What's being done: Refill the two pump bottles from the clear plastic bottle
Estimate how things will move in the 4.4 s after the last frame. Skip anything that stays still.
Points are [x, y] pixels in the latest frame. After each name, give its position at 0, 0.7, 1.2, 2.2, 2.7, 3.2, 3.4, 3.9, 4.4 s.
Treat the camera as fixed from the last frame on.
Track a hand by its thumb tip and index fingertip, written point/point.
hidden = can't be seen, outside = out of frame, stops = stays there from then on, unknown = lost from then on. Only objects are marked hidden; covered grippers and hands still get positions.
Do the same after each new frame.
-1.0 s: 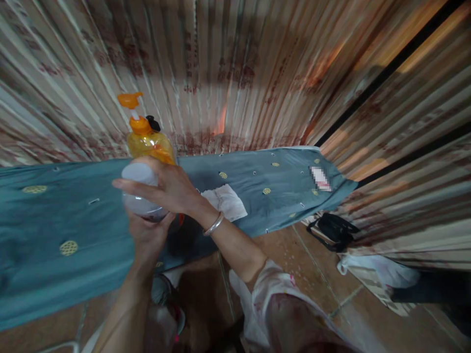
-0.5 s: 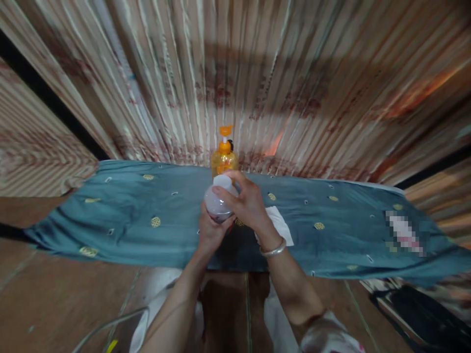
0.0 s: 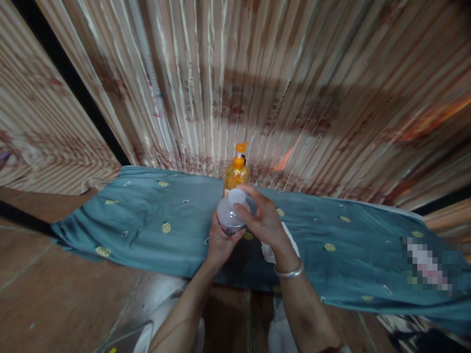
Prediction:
white bottle cap: [237, 197] [238, 196] [263, 191] hidden hidden [249, 247] stops
orange translucent bottle: [236, 177] [236, 177] [236, 177] [236, 177] [236, 177] [236, 177] [236, 177] [236, 179] [260, 185]
orange pump head with tube: [240, 155] [240, 155] [240, 155] [240, 155] [240, 155] [240, 155] [240, 155] [241, 155] [280, 153]
left hand: [244, 229]/[225, 210] [244, 228]/[224, 208] [244, 228]/[225, 209] [244, 229]/[218, 203] [243, 231]/[222, 207] unknown
right hand: [234, 203]/[234, 190] [226, 201]/[238, 191] [258, 191]/[258, 185] [250, 250]/[241, 239] [245, 254]/[238, 240] [254, 216]/[253, 207] [247, 180]/[251, 168] [232, 166]/[236, 163] [264, 161]/[268, 159]

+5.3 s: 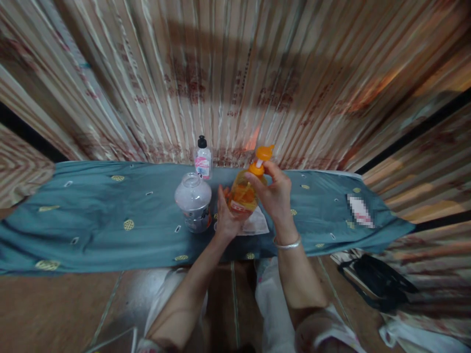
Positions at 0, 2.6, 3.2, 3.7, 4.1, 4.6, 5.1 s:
orange pump head with tube: [261, 162] [254, 169] [254, 170] [256, 171] stops
right hand: [246, 172]/[252, 168] [246, 181]/[247, 174] [244, 182]/[248, 171] [243, 182]/[250, 169] [246, 182]/[250, 175] stops

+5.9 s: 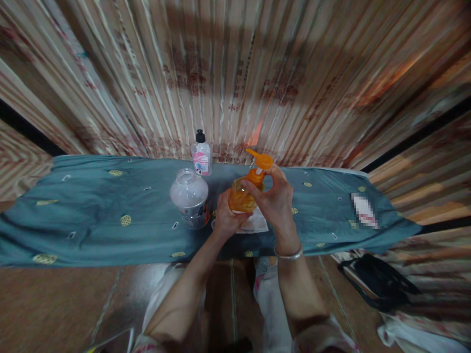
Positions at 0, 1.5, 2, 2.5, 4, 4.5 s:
orange pump head with tube: [260, 169] [434, 182] outside [323, 175] hidden [267, 194]
right hand: [243, 180]/[255, 174] [417, 188]/[418, 175] outside [314, 171]/[318, 174] [240, 181]/[241, 179] [267, 191]/[262, 188]

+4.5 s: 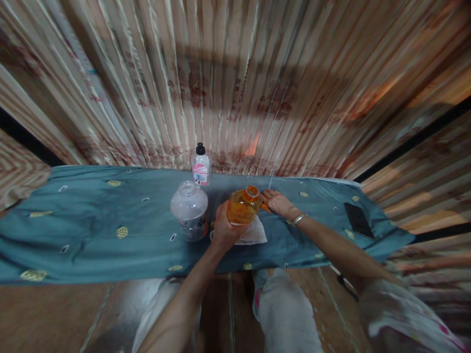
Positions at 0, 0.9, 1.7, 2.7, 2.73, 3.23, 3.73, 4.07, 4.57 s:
orange translucent bottle: [244, 206] [241, 204] [266, 200] [276, 195] [277, 195] [291, 193] [264, 200] [265, 200] hidden
left hand: [248, 225]/[231, 202] [248, 222]/[228, 196] [237, 244]/[229, 223] [242, 242]/[249, 237] [243, 242]/[249, 238] [255, 242]/[259, 242] [247, 248]/[250, 240] [205, 248]/[202, 242] [209, 229]/[179, 213]
right hand: [265, 201]/[260, 198] [240, 217]/[243, 195] [255, 209]/[263, 200] [262, 206]/[267, 199] [263, 205]/[268, 198] [276, 201]/[279, 197] [252, 211]/[257, 202] [252, 211]/[257, 201] unknown

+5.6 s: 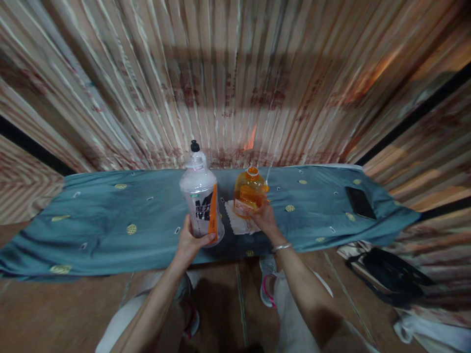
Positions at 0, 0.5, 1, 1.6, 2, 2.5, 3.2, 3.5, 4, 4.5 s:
clear plastic bottle with orange and black label: [201, 201] [204, 205] [210, 215] [218, 211] [211, 207] [186, 195] [204, 205] stops
left hand: [216, 233]/[201, 215] [216, 239]/[203, 220] [216, 250]/[208, 224] [206, 245]/[203, 214] [185, 224]/[201, 213] [162, 216]/[174, 205] [173, 217]/[181, 207] [170, 216]/[180, 207] [172, 215]/[180, 210] [173, 213]/[178, 206]
right hand: [241, 207]/[251, 194] [244, 211]/[255, 194] [229, 229]/[235, 205] [206, 226]/[215, 199] [212, 220]/[223, 193] unknown

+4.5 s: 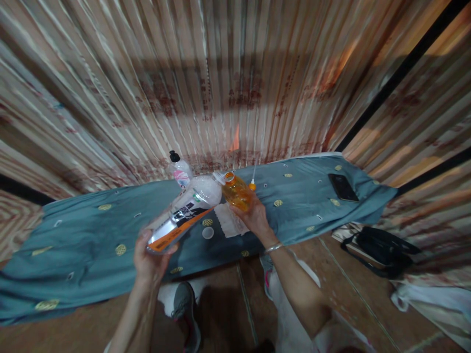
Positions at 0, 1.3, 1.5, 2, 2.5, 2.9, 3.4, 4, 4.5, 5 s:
clear plastic bottle with orange and black label: [185, 214] [186, 207] [185, 208] [181, 207] [180, 207] [181, 207] [180, 206] stops
left hand: [155, 229]/[161, 221] [160, 231]/[152, 208] [159, 230]/[154, 209] [152, 227]/[150, 207] [152, 226]/[147, 211] [152, 223]/[149, 209] [152, 221]/[149, 208] [147, 219]/[154, 212] [151, 217]/[144, 205] [158, 228]/[149, 208]

